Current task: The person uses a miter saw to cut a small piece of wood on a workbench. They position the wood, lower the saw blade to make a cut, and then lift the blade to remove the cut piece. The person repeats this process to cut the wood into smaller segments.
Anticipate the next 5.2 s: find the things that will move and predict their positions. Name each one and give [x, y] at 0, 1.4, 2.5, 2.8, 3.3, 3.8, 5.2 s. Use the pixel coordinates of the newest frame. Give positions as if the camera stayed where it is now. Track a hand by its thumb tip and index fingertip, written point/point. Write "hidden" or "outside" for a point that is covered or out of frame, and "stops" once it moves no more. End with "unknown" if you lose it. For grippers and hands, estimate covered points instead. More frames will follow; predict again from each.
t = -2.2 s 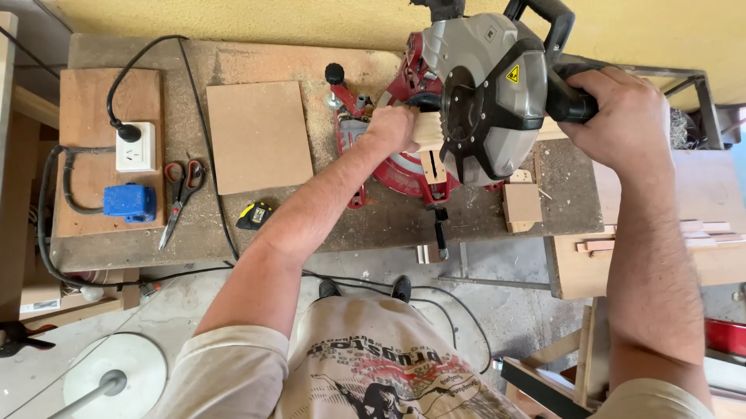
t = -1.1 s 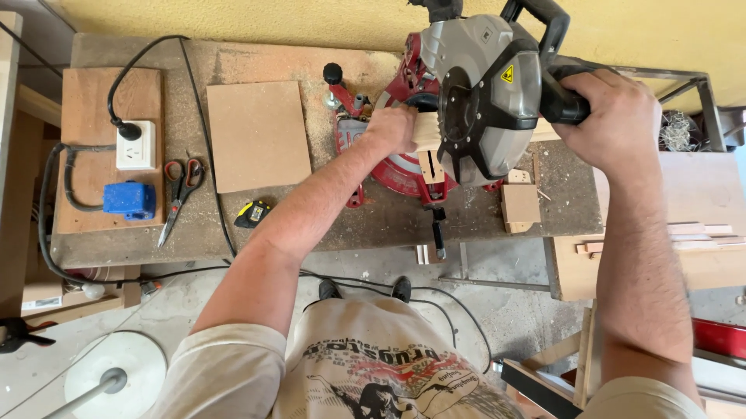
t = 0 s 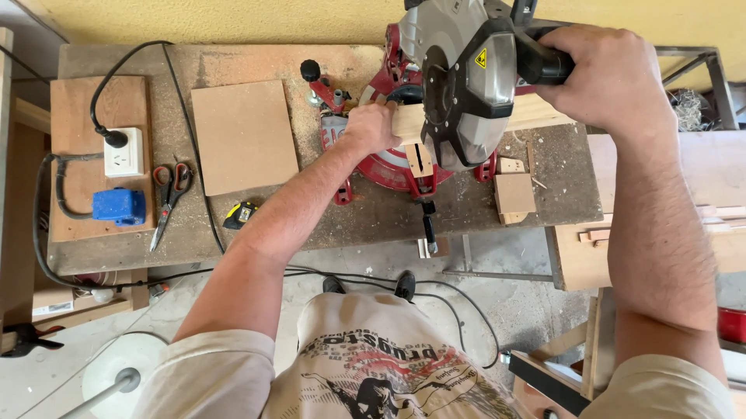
miter saw head: [469, 72] [465, 98] [462, 110] [464, 112] [458, 116] [459, 118] [479, 118]
long pine beam: [534, 112] [587, 101] [572, 102] [575, 103] [566, 105] [566, 103] [629, 108]
left hand: [400, 143]/[392, 114] [395, 143]/[391, 114] [397, 145]/[392, 113] [397, 143]/[393, 112] [396, 144]/[393, 112] [396, 144]/[392, 113] [505, 207]/[530, 179]
right hand: [527, 84]/[539, 53] [518, 137]/[518, 120] [501, 153]/[503, 144] [499, 154]/[502, 145] [493, 160]/[490, 144] [495, 160]/[490, 145] [550, 207]/[565, 153]

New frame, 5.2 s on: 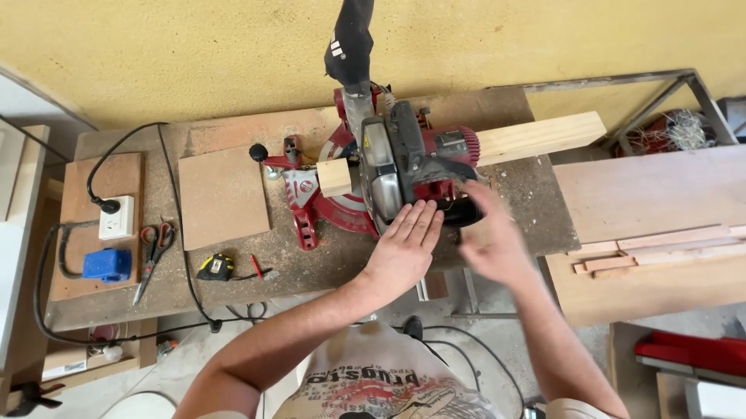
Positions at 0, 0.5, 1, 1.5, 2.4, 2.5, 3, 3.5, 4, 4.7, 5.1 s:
miter saw head: [402, 163] [403, 162] [408, 162] [411, 159] [424, 105] [426, 94] [403, 73] [392, 82] stops
long pine beam: [507, 143] [528, 142] [562, 155] [577, 170] [559, 189] stops
small pine block: [335, 177] [335, 177] [335, 177] [335, 177] [335, 177] [335, 177] [335, 177] [345, 190] [401, 288] [527, 228] [524, 230]
left hand: [426, 243]/[441, 214] [439, 240]/[445, 215] [440, 241]/[448, 215] [448, 225]/[456, 202] [454, 127]/[452, 82] [453, 102]/[449, 60] [391, 39]/outside [334, 209]/[341, 178] [375, 302]/[382, 267] [281, 287]/[280, 287] [205, 247]/[194, 248]
right hand: [455, 239]/[464, 188] [481, 177]/[467, 133] [546, 176]/[528, 141] [561, 185]/[580, 152] [542, 183]/[532, 183] [523, 204]/[518, 203] [456, 272]/[454, 278] [396, 299]/[397, 300] [393, 314]/[409, 268] [516, 238]/[554, 222] [341, 267]/[334, 255]

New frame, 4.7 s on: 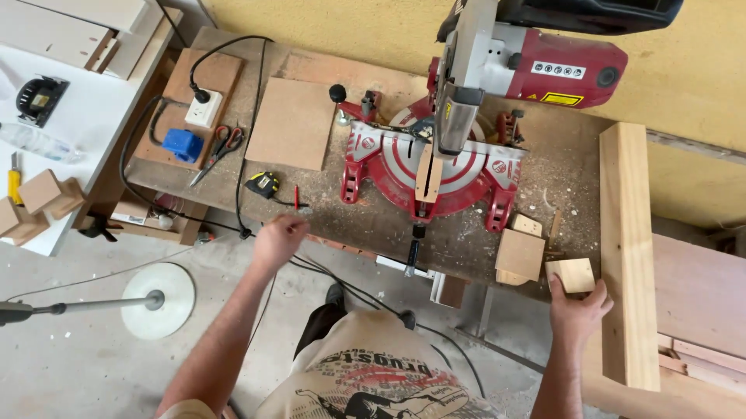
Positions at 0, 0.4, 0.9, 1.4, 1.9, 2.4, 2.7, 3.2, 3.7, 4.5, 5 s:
square MDF board: [291, 123] [291, 123] [290, 124] [268, 65] [302, 147] [325, 207] [265, 212] [232, 207] [340, 192] [362, 180] [361, 180]
left hand: [306, 225]/[306, 225] [259, 164]/[251, 161] [255, 145]/[247, 144] [254, 148]/[250, 113] [270, 160]/[274, 153] [288, 209]/[286, 206] [232, 222]/[236, 219] [193, 220]/[199, 216] [307, 190]/[305, 190] [345, 238]/[374, 208] [342, 238]/[375, 208]
right hand: [551, 280]/[603, 282] [364, 230]/[363, 216] [299, 147]/[317, 157] [254, 108]/[275, 122] [304, 197]/[314, 193] [385, 225]/[389, 219] [341, 145]/[394, 135] [318, 155]/[347, 146] [361, 218]/[362, 222] [372, 222]/[387, 225] [551, 289]/[591, 276]

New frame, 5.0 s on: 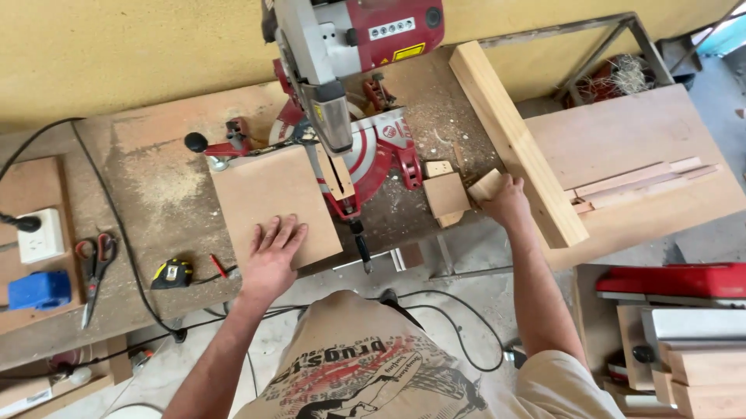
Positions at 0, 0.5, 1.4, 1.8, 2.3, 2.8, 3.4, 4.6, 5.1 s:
miter saw head: [332, 56] [332, 56] [332, 56] [332, 56] [332, 56] [340, 51] [350, 90] [355, 105] [356, 105]
small pine block: [487, 187] [337, 157] [319, 151] stops
square MDF board: [275, 209] [280, 212] [282, 211] [279, 213] [285, 216] stops
left hand: [291, 274]/[304, 229] [290, 274]/[306, 230] [294, 273]/[306, 229] [311, 249]/[300, 219] [318, 172]/[304, 135] stops
right hand: [483, 208]/[505, 181] [341, 178]/[340, 140] [326, 184]/[331, 177] [308, 210]/[307, 185] [309, 209]/[307, 186] outside [380, 89]/[381, 56] [388, 107]/[386, 87] [394, 110]/[387, 89]

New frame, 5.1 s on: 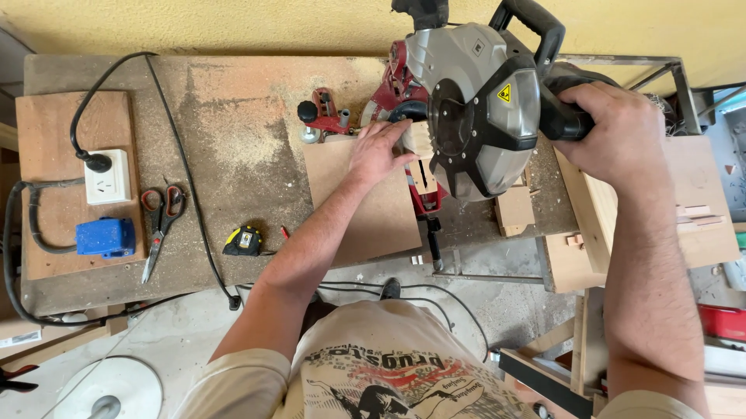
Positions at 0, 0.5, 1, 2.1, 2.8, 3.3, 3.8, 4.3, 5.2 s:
miter saw head: [487, 105] [482, 107] [481, 103] [469, 99] [466, 98] [460, 98] [460, 95] [463, 96] [466, 93]
left hand: [420, 160]/[409, 120] [422, 159]/[406, 119] [413, 166]/[398, 148] [416, 261]/[415, 178] [423, 263]/[417, 180] [413, 260]/[417, 189] [400, 256]/[425, 236] [400, 256]/[396, 202] [398, 240]/[413, 211]

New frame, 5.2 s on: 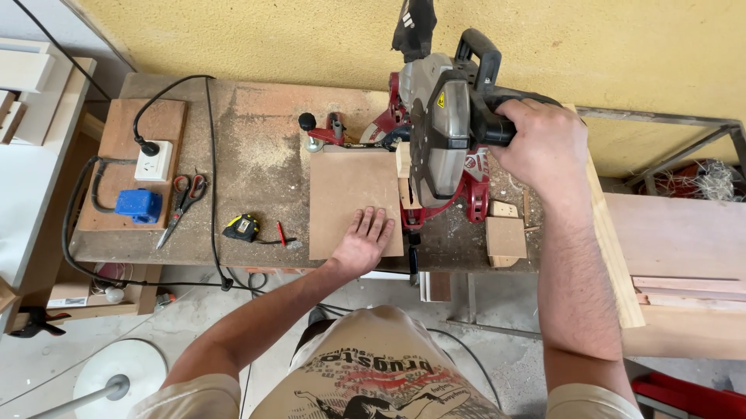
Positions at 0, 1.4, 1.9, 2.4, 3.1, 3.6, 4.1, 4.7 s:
miter saw head: [449, 121] [455, 78] stops
red clamp with black knob: [319, 132] [319, 132] [319, 132] [317, 132] [319, 130] [320, 131] [320, 128] [344, 146]
left hand: [377, 251]/[392, 224] [384, 202]/[375, 170] [367, 193]/[371, 172] [346, 116]/[331, 113] [347, 131]/[338, 130] [343, 127]/[341, 126] [349, 134]/[342, 130] [331, 136]/[327, 126]
right hand: [495, 142]/[501, 119] [521, 44]/outside [375, 182]/[368, 163] [374, 180]/[371, 174] [374, 180]/[370, 166] stops

